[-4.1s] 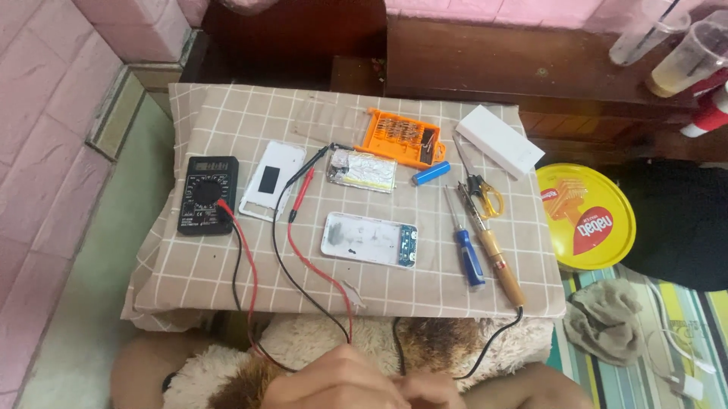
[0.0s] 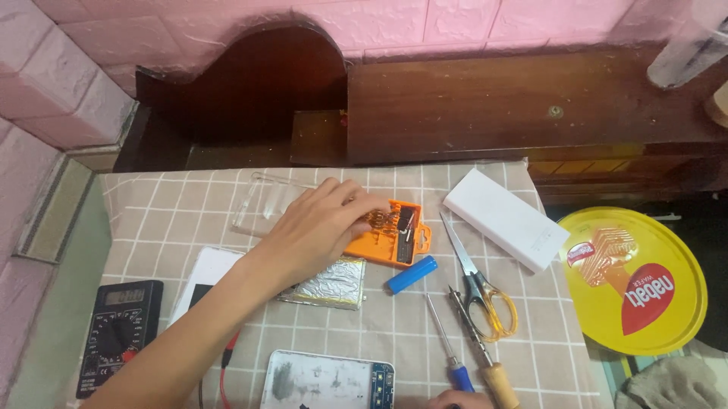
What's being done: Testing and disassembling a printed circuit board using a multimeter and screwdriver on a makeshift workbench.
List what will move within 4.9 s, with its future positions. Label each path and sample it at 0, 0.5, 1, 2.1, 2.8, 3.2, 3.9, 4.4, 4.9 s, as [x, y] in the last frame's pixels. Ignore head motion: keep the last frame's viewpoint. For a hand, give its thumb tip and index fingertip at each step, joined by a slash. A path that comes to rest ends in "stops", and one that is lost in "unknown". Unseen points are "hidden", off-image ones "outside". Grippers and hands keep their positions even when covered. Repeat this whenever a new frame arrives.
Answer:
white power bank shell with circuit board: [330, 383] [330, 383] [330, 383] [330, 383] [330, 383] [330, 383] [330, 383] [346, 391] [365, 388]
orange and black screwdriver handle: hidden hidden [450, 404] outside outside outside outside outside hidden
small metal screwdriver bit: hidden hidden hidden hidden outside hidden hidden [413, 372] [379, 383]
left hand: [363, 221]/[385, 206] [363, 221]/[387, 200] [375, 221]/[392, 213] [361, 286]/[370, 279] outside/[348, 384] outside outside/[346, 382] [355, 401]/[354, 340] [358, 399]/[357, 363]

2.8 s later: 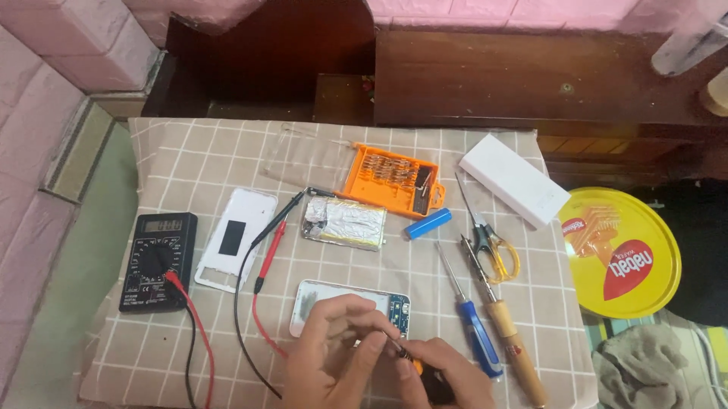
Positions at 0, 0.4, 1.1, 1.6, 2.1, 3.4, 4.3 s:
white power bank shell with circuit board: [353, 295] [353, 295] [353, 295] [366, 321] [385, 314] [386, 314] [388, 322]
orange and black screwdriver handle: [430, 381] [426, 384] [420, 377] [438, 344] hidden [415, 381] hidden
small metal screwdriver bit: [392, 344] hidden hidden [420, 314] [393, 318] [392, 324] hidden
left hand: [380, 337]/[372, 308] [385, 355]/[372, 344] [375, 350]/[373, 303] [374, 329]/[374, 278] [380, 322]/[379, 293] [375, 329]/[379, 308] [380, 334]/[380, 316]
right hand: [398, 365]/[403, 349] [394, 368]/[396, 356] [409, 375]/[401, 366] [426, 346]/[422, 321] [398, 351]/[390, 324] [409, 343]/[387, 326] [401, 362]/[400, 334]

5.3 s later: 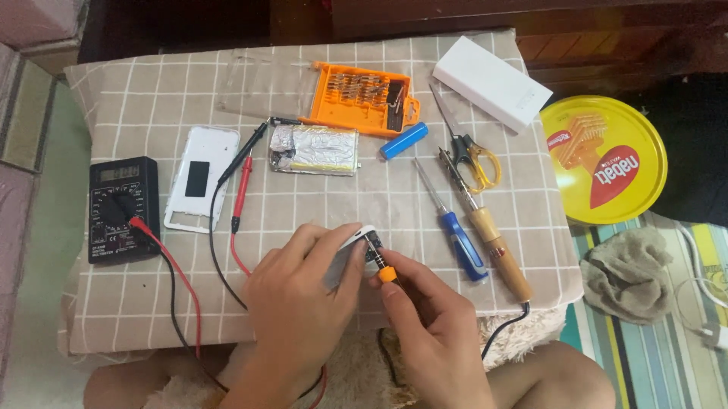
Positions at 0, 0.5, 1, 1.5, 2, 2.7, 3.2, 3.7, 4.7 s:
white power bank shell with circuit board: [346, 256] [357, 260] [359, 259] [361, 259] [340, 262] [340, 262] [340, 262] [340, 262] [370, 253]
orange and black screwdriver handle: [395, 286] [416, 329] [429, 352] [444, 379] [400, 402] hidden hidden hidden [261, 238]
small metal screwdriver bit: [369, 243] [378, 261] [391, 269] [405, 278] [392, 317] hidden hidden [352, 206] [345, 212]
blue-handled screwdriver: [453, 225] [453, 225] [453, 225] [453, 225] [453, 225] [453, 225] [453, 225] [453, 225] [441, 245]
left hand: [357, 250]/[357, 226] [363, 265]/[361, 239] [364, 259]/[366, 239] [372, 248]/[372, 221] [385, 303]/[393, 294] [259, 296]/[258, 274] [342, 189]/[345, 188] [345, 200]/[343, 181] [399, 274]/[372, 217]
right hand: [389, 295]/[381, 260] [403, 305]/[380, 266] [387, 312]/[378, 258] [411, 317]/[406, 274] [390, 334]/[397, 294] [390, 350]/[408, 307] unknown

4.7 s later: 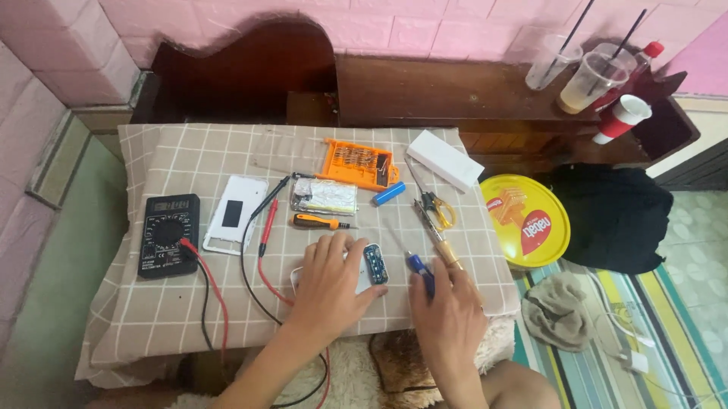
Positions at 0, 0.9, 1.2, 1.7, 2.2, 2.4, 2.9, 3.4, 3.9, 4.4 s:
white power bank shell with circuit board: [362, 270] [370, 274] [372, 275] [369, 271] [365, 265] [366, 267] [374, 278] [361, 271] [344, 262] [347, 252]
blue-handled screwdriver: [416, 265] [397, 341] [395, 345] [396, 349] [393, 356] [395, 353] [412, 348] [433, 338] [426, 334] [418, 327]
left hand: [384, 287]/[365, 240] [364, 273]/[366, 250] [362, 274]/[365, 252] [360, 271]/[362, 251] [353, 270]/[358, 251] [354, 271]/[360, 250] [366, 277]/[366, 255] [372, 261]/[372, 248] [398, 264]/[372, 258] [394, 271]/[377, 257]
right hand: [418, 279]/[436, 260] [413, 358]/[397, 348] [411, 362]/[397, 349] [416, 363]/[393, 355] [407, 374]/[393, 347] [390, 374]/[398, 345] [401, 362]/[406, 351] [421, 352]/[438, 333] [413, 347]/[429, 327] [409, 341]/[421, 318]

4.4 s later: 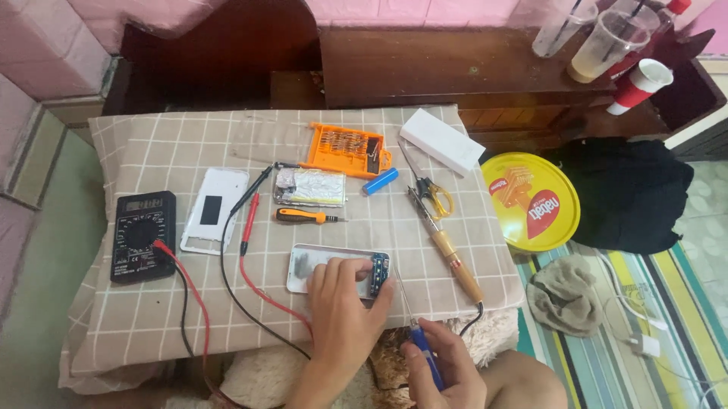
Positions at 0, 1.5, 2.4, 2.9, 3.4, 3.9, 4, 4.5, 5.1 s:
white power bank shell with circuit board: [339, 262] [342, 263] [359, 269] [364, 260] [362, 261] [375, 247] [374, 247] [364, 252] [368, 253]
blue-handled screwdriver: [419, 337] [441, 353] [433, 288] [399, 319] [397, 320] [398, 325] [398, 323] [397, 315] [402, 312]
left hand: [390, 282]/[370, 268] [378, 298]/[383, 283] [385, 281]/[367, 240] [374, 256]/[373, 233] stops
right hand: [409, 354]/[422, 327] [434, 370]/[443, 343] [432, 300]/[434, 278] [395, 338]/[392, 303] [393, 335]/[389, 298] [415, 318]/[383, 302] [411, 326]/[389, 301] [385, 328]/[386, 292] [395, 326]/[398, 289]

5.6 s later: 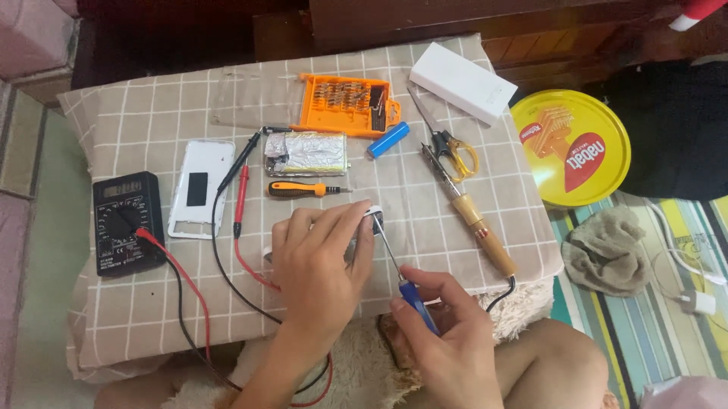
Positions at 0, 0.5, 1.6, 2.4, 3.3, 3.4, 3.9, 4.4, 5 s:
white power bank shell with circuit board: [364, 227] [365, 224] [362, 227] [368, 226] [354, 237] [354, 237] [353, 246] [340, 255] [340, 255]
blue-handled screwdriver: [409, 293] [408, 289] [408, 288] [398, 300] [435, 293] [434, 293] [443, 288] [442, 233] [438, 229]
left hand: [369, 224]/[368, 200] [370, 224]/[369, 201] [366, 223]/[365, 200] [364, 228]/[366, 200] [368, 221]/[371, 202] [369, 221]/[372, 202] [370, 229]/[376, 207] [262, 208]/[267, 179] [220, 166]/[221, 164]
right hand: [395, 309]/[399, 275] [405, 310]/[401, 285] [422, 299]/[394, 281] [407, 312]/[389, 296] [420, 308]/[442, 288] [420, 310]/[441, 286] [428, 305]/[447, 280] [432, 249]/[445, 225] [431, 243]/[441, 225]

